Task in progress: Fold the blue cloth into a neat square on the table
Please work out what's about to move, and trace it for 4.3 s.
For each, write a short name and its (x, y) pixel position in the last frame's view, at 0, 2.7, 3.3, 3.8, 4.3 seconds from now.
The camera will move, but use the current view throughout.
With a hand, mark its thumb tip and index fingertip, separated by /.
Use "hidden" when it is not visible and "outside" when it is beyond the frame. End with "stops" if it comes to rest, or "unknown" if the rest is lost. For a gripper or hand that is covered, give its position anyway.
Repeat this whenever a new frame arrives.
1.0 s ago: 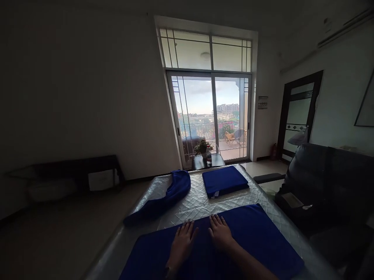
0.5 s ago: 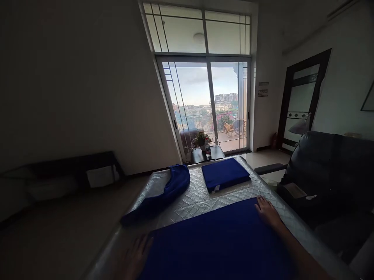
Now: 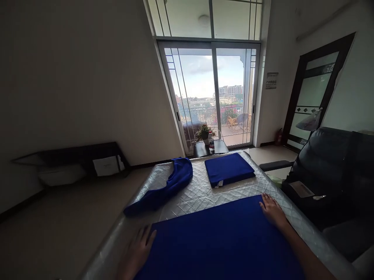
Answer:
blue cloth: (214, 239) (214, 249) (215, 248) (212, 243) (214, 248)
right hand: (262, 204)/(262, 195) (244, 213)/(241, 201) (214, 236)/(211, 218) (275, 220)/(272, 208) (260, 229)/(257, 212)

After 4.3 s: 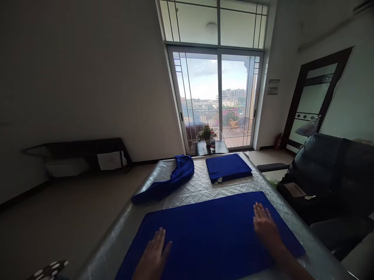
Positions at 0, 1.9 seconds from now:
left hand: (168, 245)/(167, 226) (187, 233)/(189, 218)
right hand: (253, 218)/(251, 205) (233, 216)/(231, 204)

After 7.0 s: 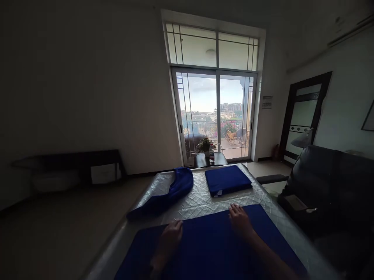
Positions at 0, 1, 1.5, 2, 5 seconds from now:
left hand: (181, 228)/(185, 223) (143, 244)/(151, 233) (148, 239)/(148, 231) unknown

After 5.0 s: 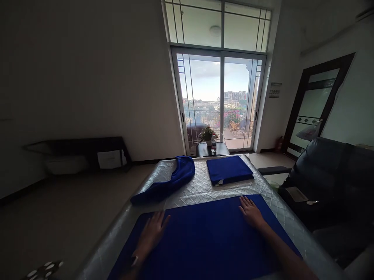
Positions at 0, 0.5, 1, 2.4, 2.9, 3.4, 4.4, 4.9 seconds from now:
right hand: (240, 207)/(239, 198) (253, 204)/(254, 196) (254, 204)/(256, 196) (239, 208)/(237, 199) unknown

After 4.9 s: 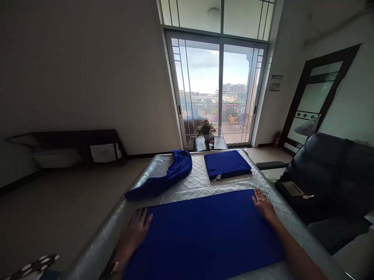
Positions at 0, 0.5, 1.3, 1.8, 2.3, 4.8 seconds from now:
left hand: (150, 217)/(147, 208) (168, 213)/(164, 204) (205, 213)/(203, 202) (152, 217)/(149, 209) unknown
right hand: (254, 198)/(255, 190) (238, 200)/(237, 191) (208, 210)/(207, 199) (249, 199)/(248, 191) (256, 198)/(256, 190) (246, 206)/(245, 195)

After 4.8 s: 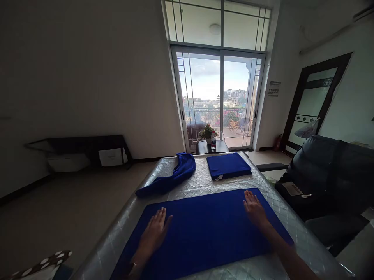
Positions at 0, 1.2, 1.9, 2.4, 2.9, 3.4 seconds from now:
left hand: (170, 218)/(166, 209) (158, 205)/(152, 202) (190, 213)/(189, 202) (211, 225)/(209, 209) (132, 274)/(136, 235) (194, 246)/(193, 225)

